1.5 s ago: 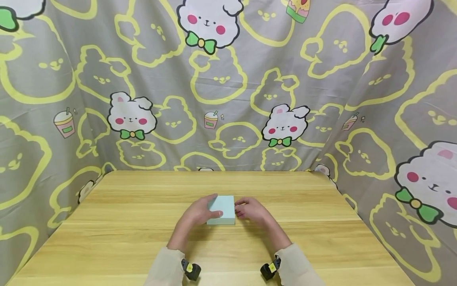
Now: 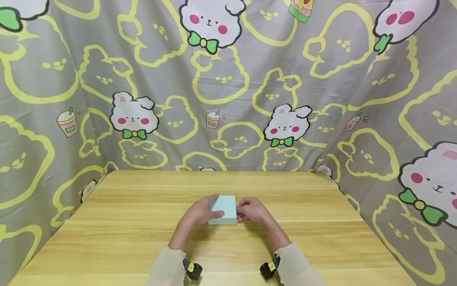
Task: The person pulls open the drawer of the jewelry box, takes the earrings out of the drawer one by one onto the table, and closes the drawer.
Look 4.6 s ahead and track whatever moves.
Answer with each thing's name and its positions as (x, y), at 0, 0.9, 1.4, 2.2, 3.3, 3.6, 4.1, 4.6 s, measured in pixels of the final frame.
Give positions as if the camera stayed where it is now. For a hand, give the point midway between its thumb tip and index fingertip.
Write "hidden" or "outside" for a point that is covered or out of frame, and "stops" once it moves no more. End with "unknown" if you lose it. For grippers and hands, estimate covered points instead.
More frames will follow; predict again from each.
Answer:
right hand: (236, 211) (241, 211) (245, 212) (253, 212) (252, 203) (246, 202) (241, 208) (242, 213)

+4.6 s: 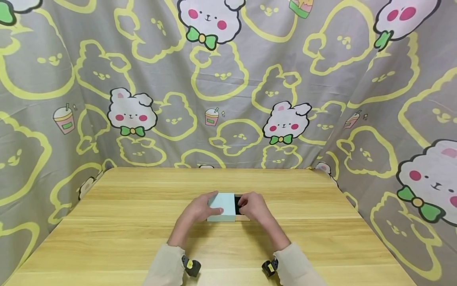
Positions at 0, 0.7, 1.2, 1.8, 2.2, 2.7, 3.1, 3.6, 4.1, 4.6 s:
small stud earring: hidden hidden hidden hidden hidden (240, 209) (242, 206) (251, 201) (259, 201) (263, 203)
right hand: (241, 211) (242, 212) (242, 213) (242, 213) (241, 212) (242, 212) (242, 209) (252, 201) (262, 202) (266, 204)

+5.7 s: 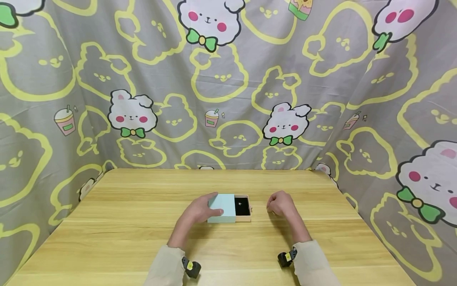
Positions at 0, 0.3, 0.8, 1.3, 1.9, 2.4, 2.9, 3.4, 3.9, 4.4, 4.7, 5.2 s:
right hand: (271, 211) (271, 211) (267, 203) (257, 199) (245, 202) (238, 204) (239, 206) stops

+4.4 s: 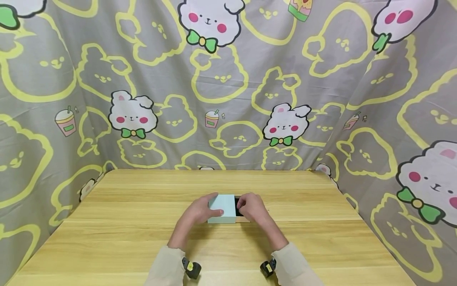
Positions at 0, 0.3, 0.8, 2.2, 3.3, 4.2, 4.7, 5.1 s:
small stud earring: hidden (239, 208) (240, 207) (261, 206) (263, 211) hidden hidden hidden
right hand: (241, 212) (241, 212) (241, 210) (264, 207) (267, 211) (255, 201) (250, 205) (250, 206)

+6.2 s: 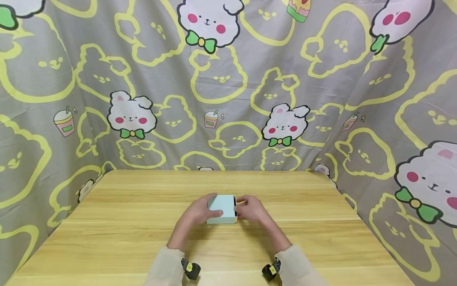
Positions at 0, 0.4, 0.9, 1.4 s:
light blue jewelry box: (221, 209) (222, 209) (223, 209) (233, 208)
left hand: (219, 204) (219, 205) (221, 204) (229, 204)

